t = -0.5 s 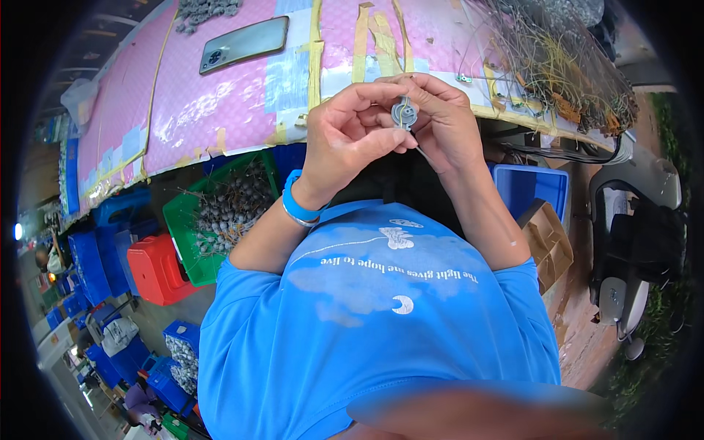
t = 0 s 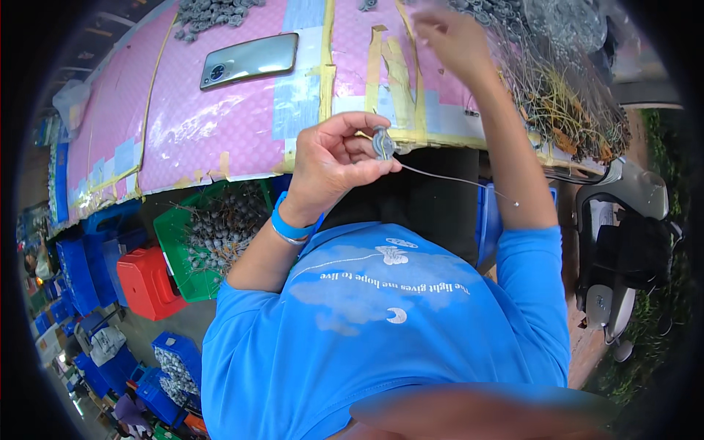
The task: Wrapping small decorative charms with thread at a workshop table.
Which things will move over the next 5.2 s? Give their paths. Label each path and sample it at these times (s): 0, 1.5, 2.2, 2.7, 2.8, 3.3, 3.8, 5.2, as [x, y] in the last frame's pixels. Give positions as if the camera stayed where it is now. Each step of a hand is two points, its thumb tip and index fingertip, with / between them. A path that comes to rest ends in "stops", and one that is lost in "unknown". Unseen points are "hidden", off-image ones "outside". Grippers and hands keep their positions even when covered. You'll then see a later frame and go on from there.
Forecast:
gray round charm with wire: [383, 144] [387, 152] [413, 153] [403, 139] [402, 143] [245, 209] hidden hidden
gray domed cap: hidden [396, 150] [417, 149] [406, 133] [406, 139] [248, 206] hidden hidden
left hand: [388, 165]/[386, 122] [390, 170]/[385, 130] [407, 167]/[413, 125] [405, 159]/[398, 123] [397, 156]/[391, 129] [242, 218]/[236, 205] [226, 138]/[215, 124] [408, 79]/[416, 73]
right hand: [414, 30]/[412, 24] [407, 163]/[402, 144] [427, 150]/[410, 131] [418, 134]/[407, 126] [425, 128]/[415, 123] [432, 127]/[431, 111] [461, 110]/[469, 105] [451, 128]/[447, 125]

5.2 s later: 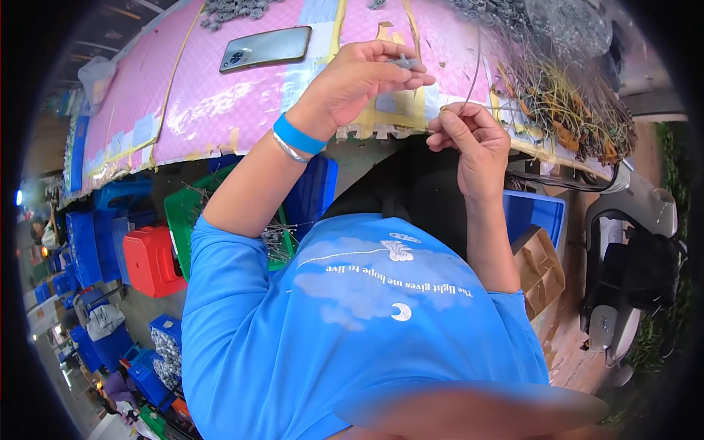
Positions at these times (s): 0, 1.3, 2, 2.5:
gray round charm: [405, 64] [391, 102] [415, 145] [410, 117]
thin wire strand: [474, 79] [406, 125] [422, 194] [419, 168]
left hand: [408, 66]/[417, 63] [387, 101]/[398, 82] [410, 130]/[423, 123] [411, 133]/[410, 94]
right hand: [449, 114]/[445, 112] [403, 139]/[400, 134] [439, 111]/[422, 109] [411, 89]/[400, 87]

